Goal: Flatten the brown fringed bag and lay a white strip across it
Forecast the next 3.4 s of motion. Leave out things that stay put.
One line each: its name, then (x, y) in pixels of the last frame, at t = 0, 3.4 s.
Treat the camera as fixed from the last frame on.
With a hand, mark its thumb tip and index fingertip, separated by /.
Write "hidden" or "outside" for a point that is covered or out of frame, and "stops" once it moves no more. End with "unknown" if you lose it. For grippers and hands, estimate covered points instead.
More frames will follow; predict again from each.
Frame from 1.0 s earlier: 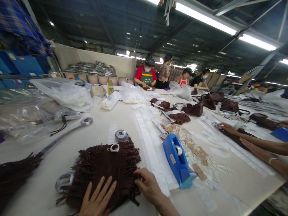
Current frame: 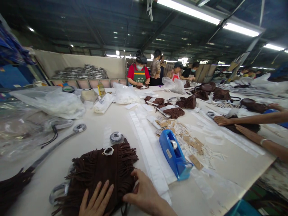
brown fringed bag: (102, 178) (100, 164)
left hand: (104, 203)/(112, 188) (116, 158)/(117, 153)
right hand: (131, 194)/(130, 177) (120, 149)/(117, 147)

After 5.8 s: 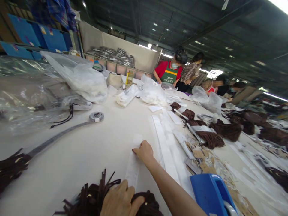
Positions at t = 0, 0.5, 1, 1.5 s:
brown fringed bag: (115, 203) (121, 197) outside hidden
white paper strip: (133, 165) (136, 155) (139, 178) outside
left hand: (137, 196)/(134, 199) (141, 178)/(135, 177) outside/(141, 211) unknown
right hand: (135, 150)/(139, 147) (136, 140)/(140, 141) (140, 161)/(142, 157) outside

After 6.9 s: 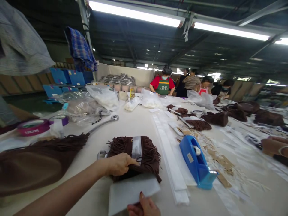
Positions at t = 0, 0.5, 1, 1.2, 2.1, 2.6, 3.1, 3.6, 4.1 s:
white paper strip: (137, 148) (135, 148) (136, 149) (136, 150) (135, 152) (135, 152) (136, 155) stops
left hand: (126, 168)/(141, 168) (125, 168)/(139, 168) (127, 182)/(139, 169) (126, 185)/(139, 172) (123, 190)/(137, 170) (123, 189)/(136, 167) (127, 187)/(137, 175) (126, 184)/(136, 174) (127, 183)/(136, 173)

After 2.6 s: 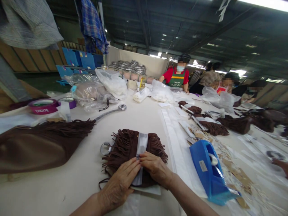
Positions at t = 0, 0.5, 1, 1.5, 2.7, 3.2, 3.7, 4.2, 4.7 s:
white paper strip: (142, 150) (142, 153) (142, 155) (141, 154) (141, 155) (141, 157) (140, 157) (141, 154) (141, 150)
left hand: (125, 186)/(141, 166) (130, 184)/(141, 174) (129, 182)/(141, 174) (131, 181)/(141, 173) (131, 181)/(141, 176) (132, 185)/(142, 181) (134, 184)/(143, 178) (135, 173)/(136, 158) (134, 163)/(139, 154)
right hand: (142, 165)/(136, 167) (158, 177)/(147, 177) (169, 185)/(163, 184) (166, 181)/(161, 183) outside unknown

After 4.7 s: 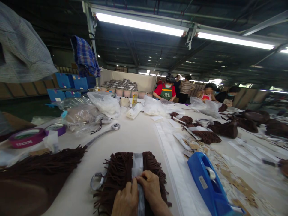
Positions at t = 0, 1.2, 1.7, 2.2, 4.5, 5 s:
brown fringed bag: (131, 181) hidden hidden (132, 184) (127, 204) (127, 203)
white paper strip: (138, 174) hidden hidden (138, 175) (134, 200) (135, 197)
right hand: (139, 177)/(139, 182) (230, 190)/(232, 204) outside unknown

